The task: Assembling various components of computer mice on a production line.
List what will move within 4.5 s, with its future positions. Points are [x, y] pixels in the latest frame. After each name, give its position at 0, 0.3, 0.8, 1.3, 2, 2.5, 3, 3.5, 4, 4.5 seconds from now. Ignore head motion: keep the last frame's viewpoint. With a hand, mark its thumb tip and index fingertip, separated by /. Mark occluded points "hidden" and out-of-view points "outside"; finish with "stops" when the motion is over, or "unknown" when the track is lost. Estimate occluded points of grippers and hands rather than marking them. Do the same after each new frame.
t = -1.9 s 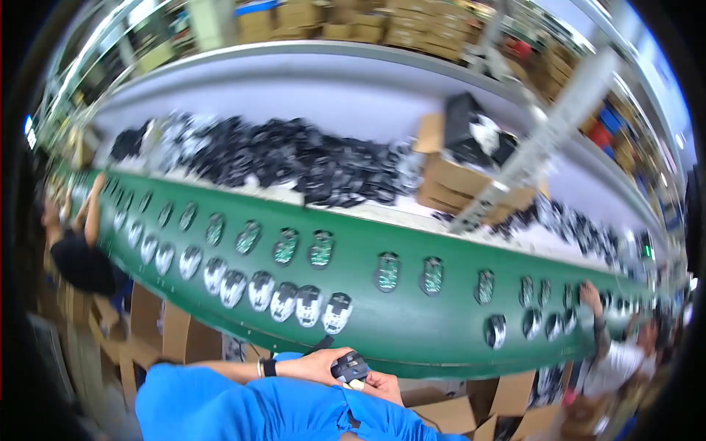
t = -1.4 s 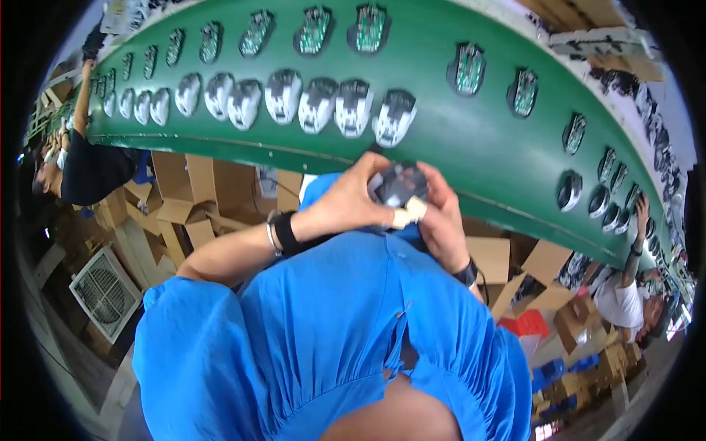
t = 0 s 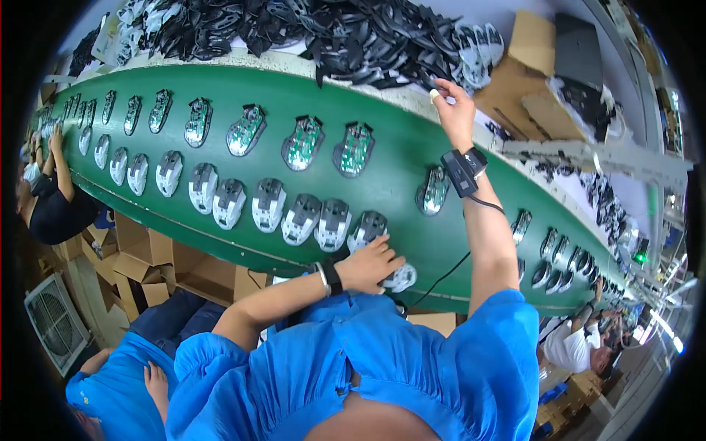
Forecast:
grey and black mouse shell: [399, 277] [393, 274] [250, 311] [261, 342] [274, 374] [254, 336] [227, 269] [267, 219] [201, 201] [154, 183]
grey and black mouse shell: [333, 225] [333, 225] [333, 225] [333, 225] [333, 225] [333, 225] [333, 225] [315, 229] [263, 214] [263, 214]
grey and black mouse shell: [301, 218] [301, 218] [301, 218] [301, 218] [301, 218] [301, 218] [301, 218] [286, 224] [230, 212] [230, 212]
grey and black mouse shell: [203, 187] [203, 187] [203, 187] [203, 187] [203, 187] [203, 187] [203, 187] [203, 187] [170, 192] [174, 193]
grey and black mouse shell: [169, 173] [169, 173] [169, 173] [169, 173] [169, 173] [169, 173] [169, 173] [169, 173] [152, 182] [156, 182]
left hand: [381, 290]/[403, 260] [381, 291]/[396, 252] [247, 312]/[258, 304] [313, 327]/[323, 324] [267, 371]/[279, 369] [264, 348]/[263, 353] [242, 288]/[224, 268] [279, 236]/[256, 208] [209, 218]/[190, 195] [147, 196]/[157, 167]
right hand: [434, 95]/[437, 81] [438, 42]/[434, 31] [465, 325]/[466, 321] [503, 315]/[507, 310] [535, 296]/[540, 290] [584, 344]/[582, 341] [363, 261]/[345, 235] [327, 254]/[300, 230] [287, 212]/[267, 170] unknown

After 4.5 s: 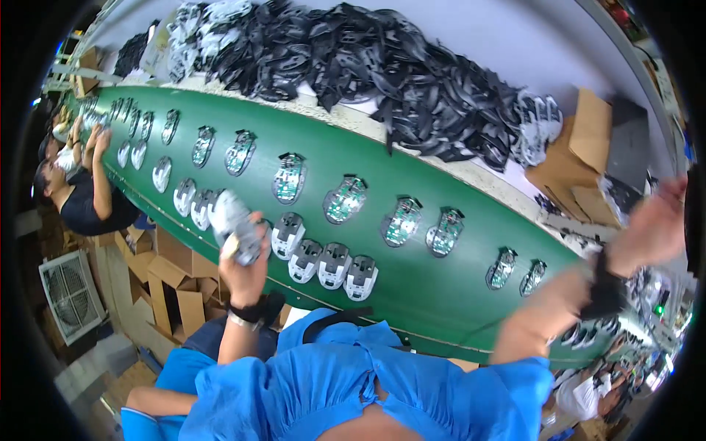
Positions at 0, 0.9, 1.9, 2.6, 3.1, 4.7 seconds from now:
grey and black mouse shell: [235, 226] [322, 165] [379, 209] [383, 237] [386, 225] [501, 321]
black plastic side panel: hidden [396, 135] [402, 154] [485, 231] [407, 219] [497, 312]
left hand: [228, 240]/[237, 208] [318, 168]/[326, 155] [362, 234]/[390, 176] [367, 223]/[380, 195] [395, 236]/[383, 195] [397, 306]/[400, 262]
right hand: [689, 211]/[687, 182] [406, 122]/[413, 113] [423, 147]/[422, 136] [480, 249]/[492, 234] [407, 243]/[420, 240] [496, 318]/[506, 320]

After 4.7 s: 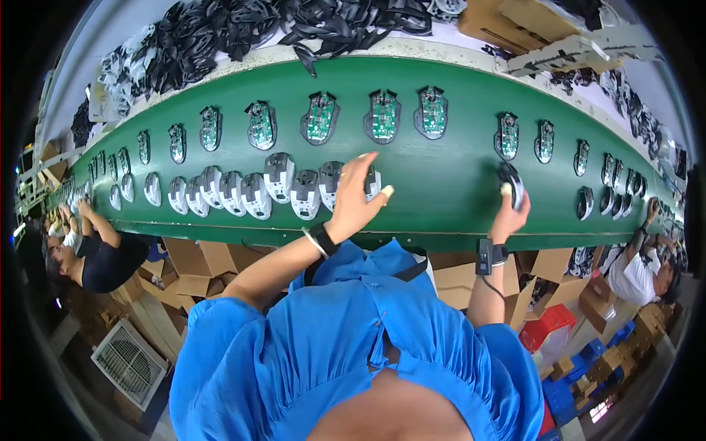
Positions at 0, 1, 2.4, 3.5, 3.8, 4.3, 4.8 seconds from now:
grey and black mouse shell: [370, 184] [377, 194] [359, 182] [215, 45] [254, 26] [227, 63] [224, 67]
black plastic side panel: hidden [347, 47] [381, 190] [317, 134] [312, 129] hidden hidden
left hand: [391, 199]/[373, 152] [377, 211]/[368, 174] [356, 226]/[358, 170] [215, 48]/[212, 44] [251, 26]/[255, 20] [222, 61]/[231, 54] [216, 62]/[226, 58]
right hand: [507, 188]/[520, 189] [349, 58]/[353, 57] [387, 184]/[396, 131] [326, 142]/[320, 123] [315, 135]/[314, 122] [269, 46]/[271, 29] [279, 39]/[286, 30]

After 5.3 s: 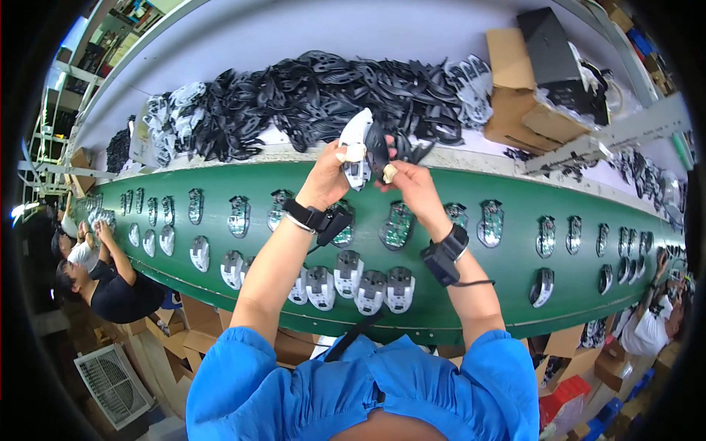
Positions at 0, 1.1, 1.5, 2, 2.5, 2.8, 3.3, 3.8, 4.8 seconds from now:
grey and black mouse shell: [355, 149] [430, 219] [438, 259] [443, 278] [511, 285] stops
grey and black mouse shell: [399, 290] [399, 290] [399, 290] [399, 290] [399, 290] [414, 286] [432, 292] [429, 284] [430, 271]
black plastic side panel: [377, 150] [437, 215] [446, 267] [435, 288] hidden hidden hidden hidden hidden
black plastic side panel: hidden hidden hidden hidden hidden hidden [468, 191] [468, 292] [446, 282]
left hand: [352, 147]/[369, 126] [431, 220]/[428, 198] [445, 284]/[441, 229] [427, 303]/[428, 265] [417, 328]/[428, 293] [408, 319]/[422, 302] [422, 315]/[431, 282] [435, 273]/[434, 259] [427, 310]/[424, 272]
right hand: [390, 169]/[382, 169] [439, 240]/[456, 222] [449, 277]/[450, 222] [442, 292]/[447, 256] [505, 284]/[529, 277] [426, 177]/[423, 157] [471, 194]/[469, 193] [472, 294]/[471, 293] [439, 288]/[437, 276]

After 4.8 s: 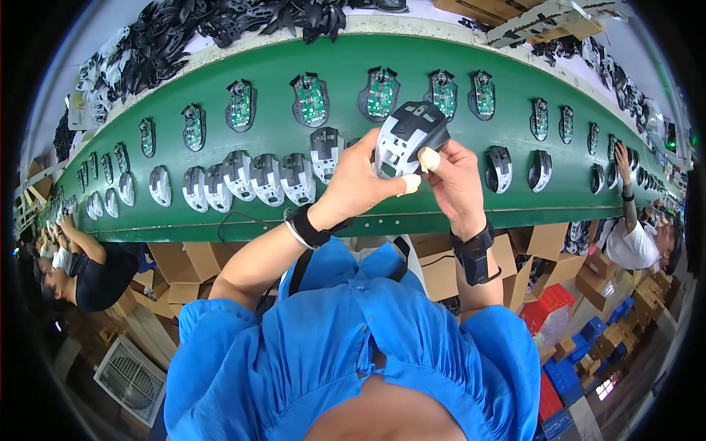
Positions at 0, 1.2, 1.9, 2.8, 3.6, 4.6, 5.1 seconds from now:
grey and black mouse shell: [408, 139] [238, 150] [170, 111] [379, 175] [372, 152] [430, 197] [438, 227]
black plastic side panel: hidden hidden [245, 37] outside [390, 141] [420, 211] [430, 235]
left hand: [412, 182]/[402, 138] [258, 139]/[284, 126] [192, 135]/[222, 93] [392, 194]/[387, 129] [366, 143]/[365, 115] [422, 233]/[410, 196] [424, 258]/[413, 235]
right hand: [423, 151]/[418, 139] [272, 96]/[254, 66] [266, 30]/[256, 28] [491, 7]/outside [400, 163]/[409, 142] [438, 204]/[425, 173] [439, 243]/[434, 215]

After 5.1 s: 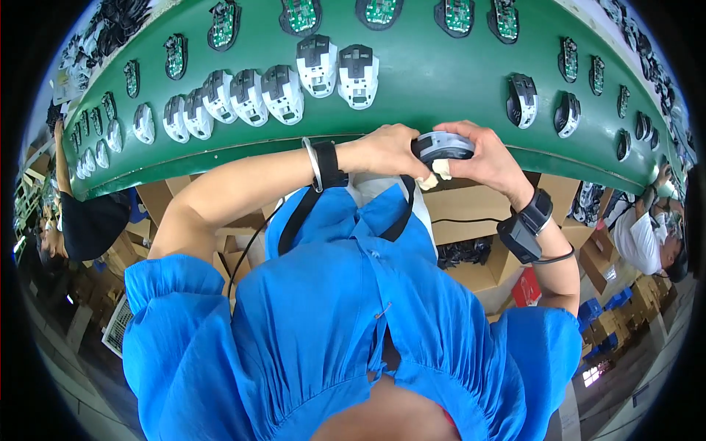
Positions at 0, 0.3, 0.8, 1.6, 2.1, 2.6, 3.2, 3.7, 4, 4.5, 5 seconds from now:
grey and black mouse shell: [442, 148] [446, 146] [471, 92] stops
grey and black mouse shell: [357, 76] [357, 76] [357, 76] [357, 76] [357, 76] [357, 76] [359, 65] [252, 79] [238, 84] [252, 80] [267, 81]
grey and black mouse shell: [317, 65] [317, 65] [317, 65] [317, 65] [317, 65] [317, 65] [314, 61] [214, 84] [194, 88] stops
grey and black mouse shell: [282, 94] [282, 94] [282, 94] [282, 94] [282, 94] [282, 94] [285, 89] [203, 111] [192, 116] stops
grey and black mouse shell: [249, 97] [249, 97] [249, 97] [249, 97] [249, 97] [249, 97] [250, 91] [183, 115] [172, 119] stops
grey and black mouse shell: [219, 96] [219, 96] [219, 96] [219, 96] [219, 96] [219, 96] [219, 96] [160, 120] [154, 122] stops
grey and black mouse shell: [197, 114] [197, 114] [197, 114] [197, 114] [197, 114] [197, 114] [197, 114] [147, 133] stops
grey and black mouse shell: [176, 118] [176, 118] [176, 118] [176, 118] [176, 118] [176, 118] [176, 118] [133, 134] stops
grey and black mouse shell: [143, 123] [143, 123] [143, 123] [143, 123] [143, 123] [143, 123] [143, 123] [122, 129] stops
black plastic side panel: hidden hidden hidden hidden hidden hidden hidden hidden outside outside [321, 85]
left hand: [424, 184]/[413, 159] [421, 178]/[417, 151] [291, 173]/[295, 156] [295, 222]/[297, 212] [301, 224]/[298, 214] [281, 236]/[277, 228] [305, 108]/[277, 68] [218, 125]/[194, 95] [199, 115]/[167, 102] [270, 80]/[230, 63] [272, 96]/[242, 69]
right hand: [443, 167]/[438, 134] [446, 162]/[443, 132] [449, 137]/[479, 116] [519, 262]/[524, 264] [577, 226]/[581, 222] [541, 226]/[541, 214] [322, 118]/[299, 75] [232, 131]/[206, 104] outside outside [317, 99]/[331, 84]

